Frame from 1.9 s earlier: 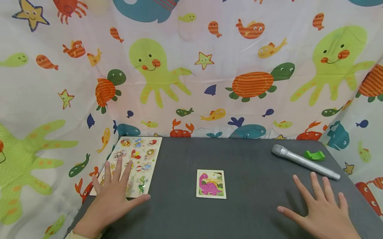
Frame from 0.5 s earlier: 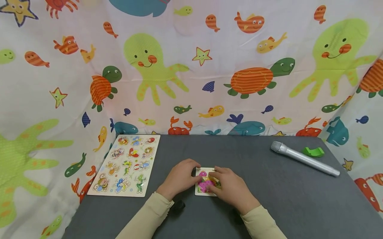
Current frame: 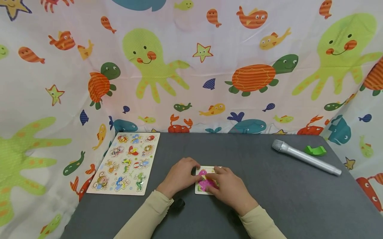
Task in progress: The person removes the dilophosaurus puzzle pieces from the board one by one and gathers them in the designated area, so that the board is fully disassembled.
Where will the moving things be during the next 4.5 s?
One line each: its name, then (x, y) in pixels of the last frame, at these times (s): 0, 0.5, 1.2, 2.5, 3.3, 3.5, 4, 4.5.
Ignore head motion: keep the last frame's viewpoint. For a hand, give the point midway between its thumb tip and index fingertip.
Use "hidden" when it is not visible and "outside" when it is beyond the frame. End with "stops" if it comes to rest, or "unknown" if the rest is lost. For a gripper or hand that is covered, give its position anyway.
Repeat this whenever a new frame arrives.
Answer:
puzzle piece with pink dinosaur head: (202, 173) (202, 173) (202, 173) (203, 172) (201, 169) (192, 167) (166, 169) (163, 170)
left hand: (203, 172) (203, 173) (204, 172) (203, 171) (204, 166) (195, 163) (169, 165) (166, 166)

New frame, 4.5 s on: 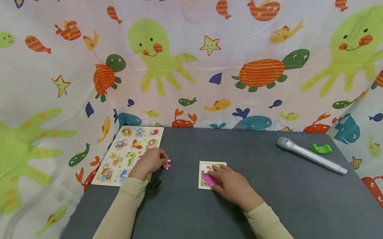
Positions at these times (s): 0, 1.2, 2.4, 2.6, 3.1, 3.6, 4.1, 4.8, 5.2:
cream puzzle piece: (210, 167) (210, 167) (214, 167) (214, 168) (214, 167) (214, 166) (192, 160) (180, 164) (179, 164)
left hand: (170, 161) (209, 167) (212, 168) (212, 168) (213, 164) (213, 163) (191, 158) (178, 162) (178, 162)

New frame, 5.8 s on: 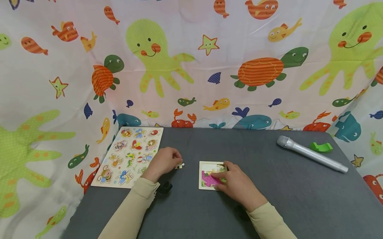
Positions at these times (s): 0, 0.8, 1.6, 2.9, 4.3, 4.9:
cream and dark green corner puzzle piece: (220, 167) (222, 168) (221, 168) (191, 164) hidden hidden
left hand: (184, 160) (219, 169) (219, 169) (190, 165) (207, 174) (207, 173)

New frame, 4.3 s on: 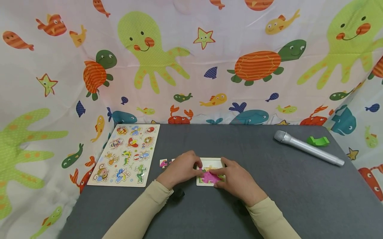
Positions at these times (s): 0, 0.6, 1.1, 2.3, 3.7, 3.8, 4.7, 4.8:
pink and olive edge puzzle piece: (204, 171) (204, 171) (204, 170) (189, 171) hidden hidden (162, 177) (162, 177)
left hand: (204, 171) (204, 169) (205, 168) (190, 168) (181, 171) (193, 170) (214, 170) (213, 170)

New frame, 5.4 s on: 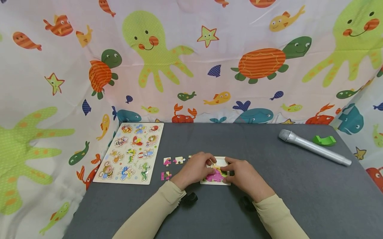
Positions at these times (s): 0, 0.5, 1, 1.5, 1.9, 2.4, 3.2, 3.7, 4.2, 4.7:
pink and yellow cross-shaped puzzle piece: (215, 170) (214, 171) (207, 171) (178, 172) stops
left hand: (217, 166) (215, 163) (207, 163) (180, 165) (179, 167) (179, 167) (219, 169) (222, 170) (222, 170) (222, 166)

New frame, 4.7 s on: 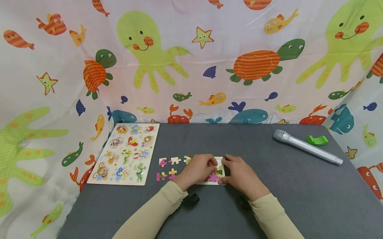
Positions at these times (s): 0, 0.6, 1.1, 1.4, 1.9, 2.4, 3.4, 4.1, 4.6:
green and yellow edge puzzle piece: (218, 171) (217, 170) (207, 168) (188, 167) (185, 173) (186, 173) hidden hidden hidden
left hand: (218, 166) (218, 166) (208, 163) (190, 165) (186, 169) (185, 169) (205, 174) stops

